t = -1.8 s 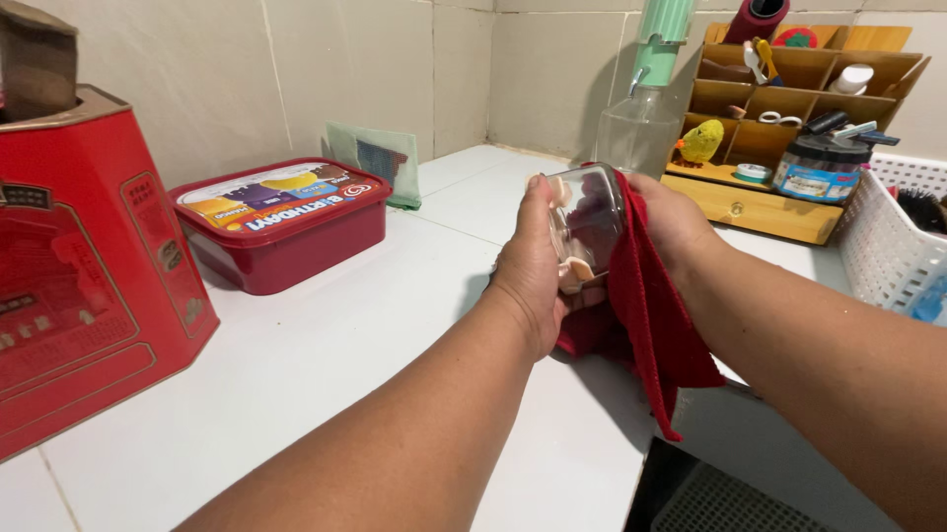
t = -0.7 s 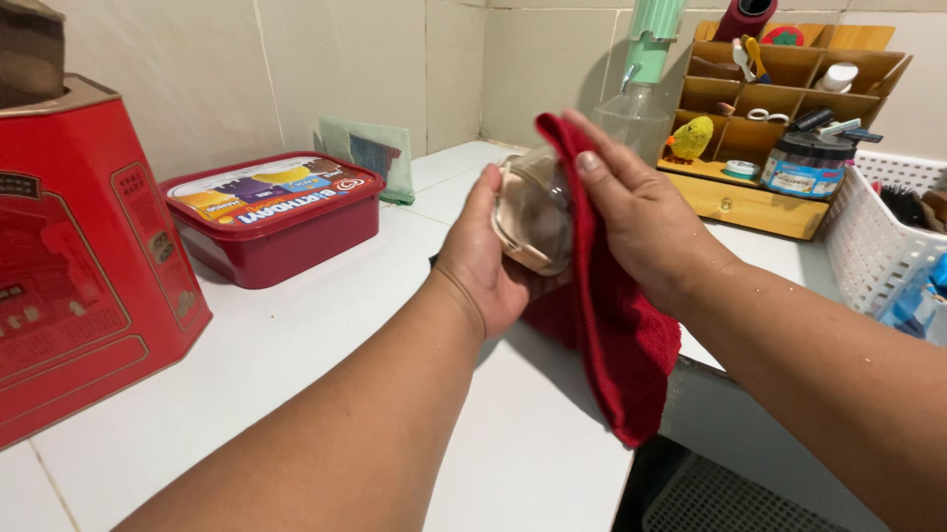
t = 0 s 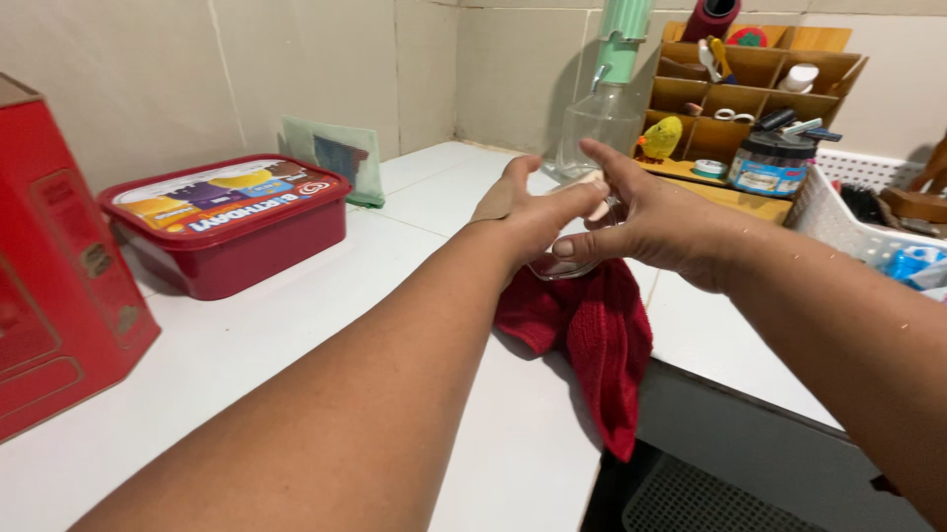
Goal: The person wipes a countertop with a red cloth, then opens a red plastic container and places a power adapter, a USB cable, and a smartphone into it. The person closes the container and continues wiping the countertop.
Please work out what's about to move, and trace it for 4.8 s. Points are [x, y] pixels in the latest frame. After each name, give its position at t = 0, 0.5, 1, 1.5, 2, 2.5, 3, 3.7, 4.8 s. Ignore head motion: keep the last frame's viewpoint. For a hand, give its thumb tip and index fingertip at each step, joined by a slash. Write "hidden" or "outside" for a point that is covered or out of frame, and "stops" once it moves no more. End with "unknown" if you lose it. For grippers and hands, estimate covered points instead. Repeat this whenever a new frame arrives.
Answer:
small glass container with beige lid: [574, 229] [661, 208] [609, 199] [591, 194] [592, 196] [610, 188] stops
red cloth: [592, 325] [594, 305] [509, 245] [496, 238] [497, 237] [502, 228] [443, 275] [430, 267] [436, 294]
green mesh zipper pouch: [333, 160] [333, 160] [333, 160] [333, 160] [333, 160] [333, 160] [337, 167] [407, 160] [690, 178]
blue and red toothpaste sachet: [339, 160] [339, 160] [339, 160] [339, 160] [339, 160] [339, 160] [338, 169] [410, 159] hidden
left hand: [600, 194]/[531, 158] [665, 345]/[618, 262] [568, 259]/[525, 212] [550, 249]/[512, 208] [551, 246]/[511, 206] [543, 249]/[514, 204] [481, 290]/[444, 237] [479, 285]/[440, 236] [667, 289]/[655, 221]
right hand: [562, 254]/[585, 145] [642, 226]/[694, 158] [591, 211]/[638, 174] [568, 198]/[619, 175] [586, 206]/[626, 177] [545, 187]/[550, 136] [353, 188]/[347, 179] [445, 205]/[446, 185] [832, 163]/[856, 132]

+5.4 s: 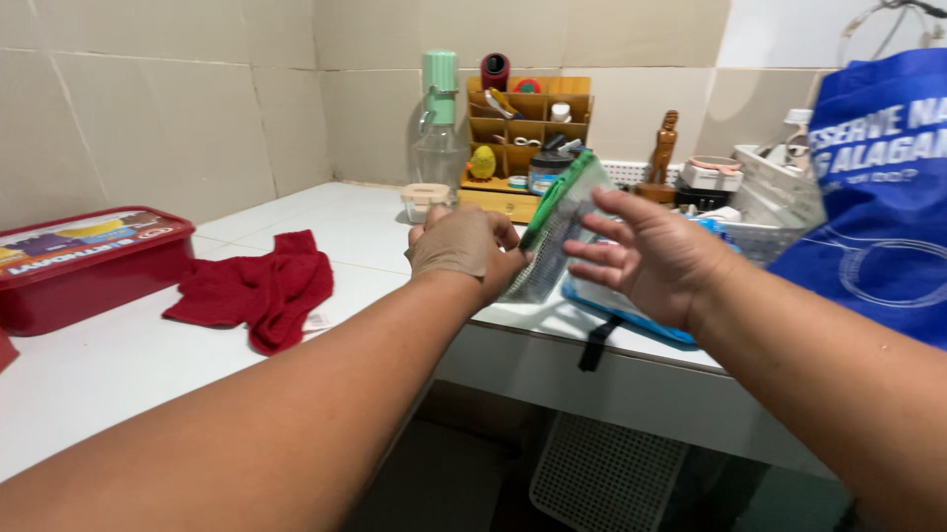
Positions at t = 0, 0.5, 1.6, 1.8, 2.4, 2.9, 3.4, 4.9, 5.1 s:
green mesh zipper pouch: [559, 229] [713, 316] [522, 350] [523, 337] [488, 360] [515, 321] [515, 347] hidden hidden
blue and red toothpaste sachet: hidden hidden [543, 303] [526, 263] [582, 268] [575, 299] [519, 287] hidden hidden
left hand: [529, 260]/[510, 256] [697, 309]/[660, 303] [536, 256]/[512, 263] [529, 242]/[506, 253] [479, 290]/[488, 255] [530, 219]/[573, 255] [512, 238]/[520, 250] unknown
right hand: [595, 191]/[595, 202] [693, 269]/[672, 279] [578, 288]/[569, 289] [537, 303]/[579, 283] [613, 258]/[607, 256] [609, 257]/[588, 262] [567, 248]/[555, 258] unknown

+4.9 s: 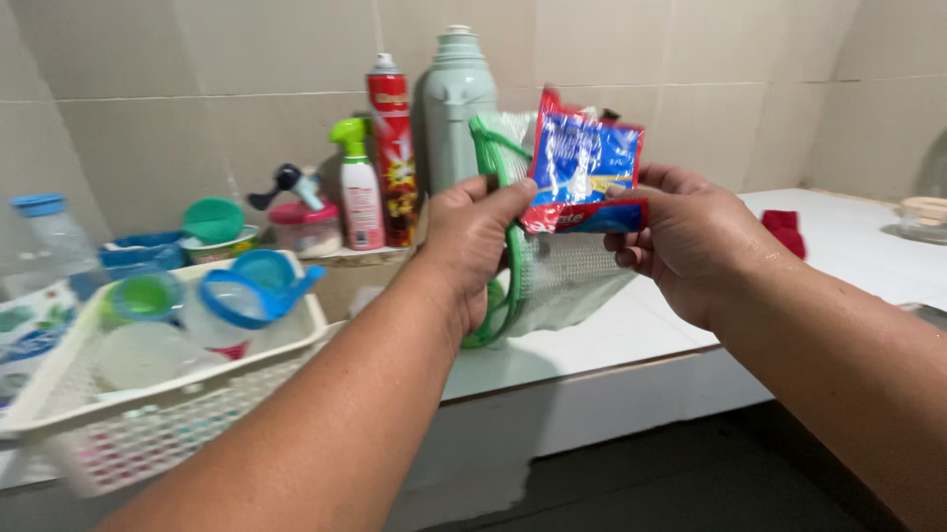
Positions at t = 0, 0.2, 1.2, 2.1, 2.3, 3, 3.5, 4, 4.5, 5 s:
green mesh zipper pouch: [547, 251] [442, 224] outside [2, 399] [161, 392] [665, 397] outside outside outside outside
blue and red toothpaste sachet: [584, 170] [442, 114] [79, 252] hidden hidden outside hidden hidden hidden hidden
left hand: [535, 178]/[543, 179] [384, 140]/[396, 132] outside outside outside [510, 451]/[544, 363] outside outside/[889, 312] [882, 309]/[926, 280] outside
right hand: [614, 187]/[611, 182] [489, 128]/[493, 120] [156, 261]/[136, 271] [21, 304]/[146, 291] outside/[58, 346] [759, 300]/[690, 315] outside outside outside outside

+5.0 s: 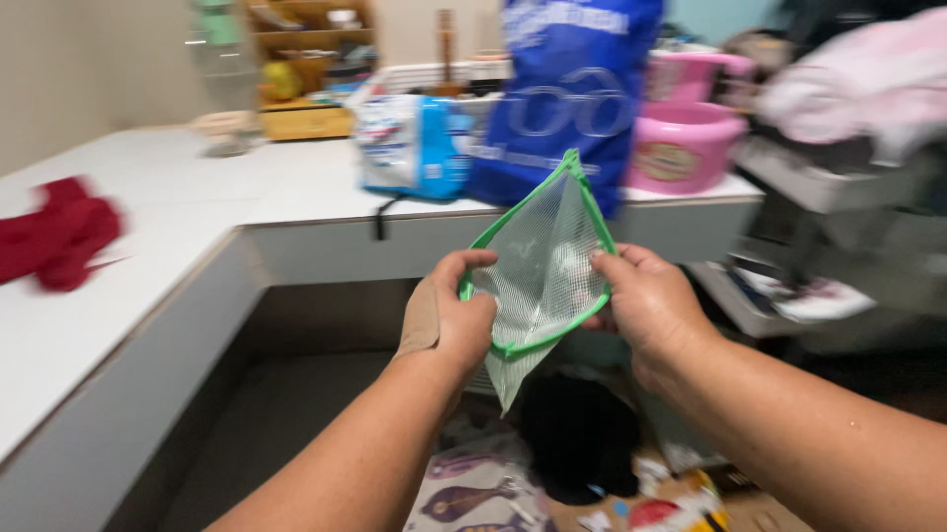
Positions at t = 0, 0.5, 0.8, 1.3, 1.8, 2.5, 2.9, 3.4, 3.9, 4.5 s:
green mesh zipper pouch: [540, 273] [925, 368] outside outside outside outside hidden hidden hidden hidden
left hand: [482, 303]/[491, 261] [821, 376]/[829, 331] outside outside outside outside [850, 301]/[760, 252] [401, 230]/[362, 204] [327, 181]/[300, 159] outside
right hand: [598, 253]/[583, 256] outside/[934, 445] outside outside outside outside [909, 309]/[938, 268] [450, 225]/[476, 185] [351, 168]/[369, 147] [105, 189]/[110, 167]

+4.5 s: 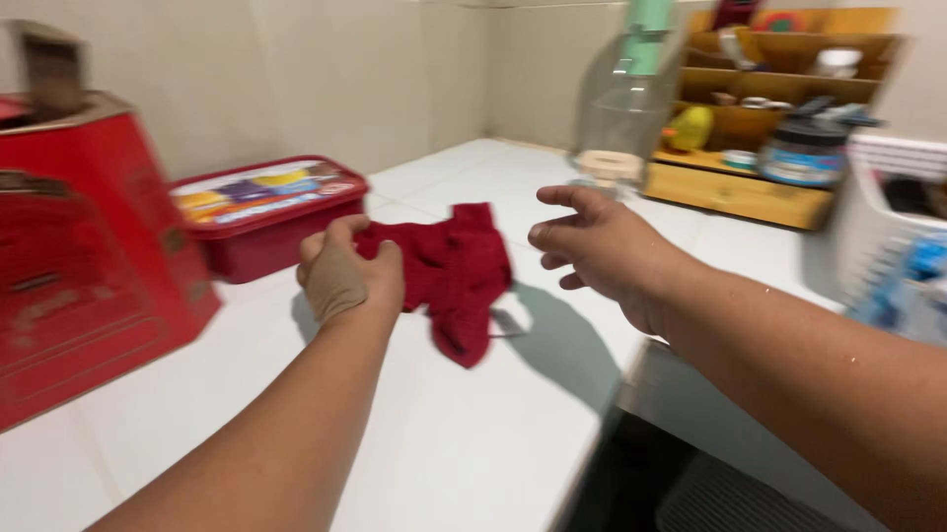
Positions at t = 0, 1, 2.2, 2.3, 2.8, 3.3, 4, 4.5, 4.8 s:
red cloth: [448, 273] [448, 273] [448, 273] [448, 273] [448, 273] [448, 273] [578, 265] [571, 259] [438, 298]
red plastic tub: [278, 236] [450, 283] [479, 271] [482, 270] [538, 290] [471, 266] [360, 252] [347, 218] [331, 204]
red lid with ice cream label: [266, 192] [448, 231] [418, 185] [423, 193] [532, 145] [734, 177] [642, 242] [642, 242] [499, 270]
left hand: [392, 256]/[368, 233] [388, 264]/[409, 248] [419, 207]/[356, 206] [419, 214]/[352, 211] [484, 218]/[426, 170] [403, 218]/[347, 193] [274, 221]/[209, 190] [228, 177]/[155, 147] [198, 172]/[123, 123]
right hand: [530, 242]/[538, 205] [510, 330]/[485, 209] [452, 156]/[467, 168] [448, 174]/[465, 176] [580, 65]/[593, 89] [766, 122]/[807, 126] [559, 269]/[568, 218] [563, 258]/[574, 236] [429, 315]/[419, 294]

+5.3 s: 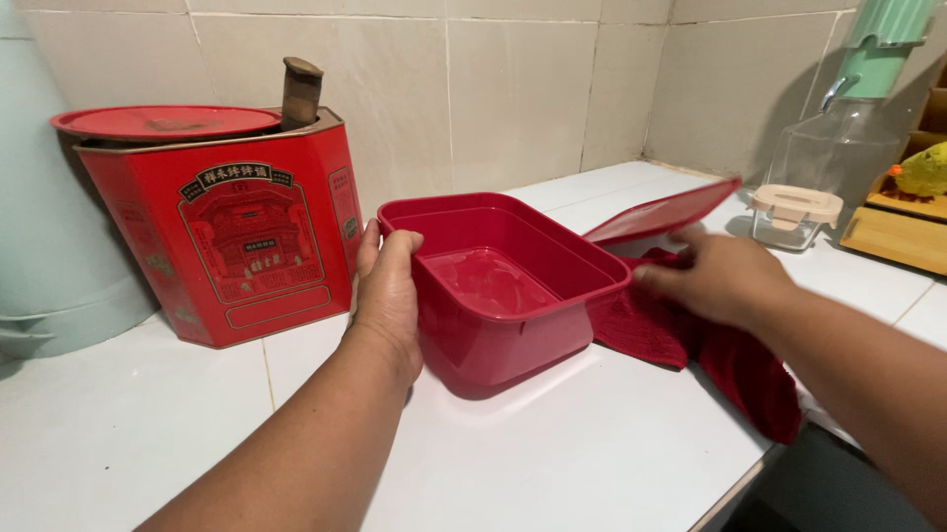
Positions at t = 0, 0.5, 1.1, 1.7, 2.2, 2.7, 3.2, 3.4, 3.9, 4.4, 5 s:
red cloth: [695, 337] [643, 391] [535, 334] [535, 334] [535, 334] [535, 334] [535, 334] hidden hidden hidden hidden
red plastic tub: [500, 293] [492, 255] [804, 266] [855, 338] [875, 310] [903, 261] [910, 279] stops
red lid with ice cream label: [663, 214] [663, 254] stops
left hand: [422, 225]/[373, 213] [401, 204]/[391, 200] [735, 200]/[646, 200] [861, 296]/[723, 231] outside outside outside outside outside outside outside
right hand: [644, 281]/[682, 233] [586, 353]/[582, 312] outside outside outside outside outside outside outside outside outside

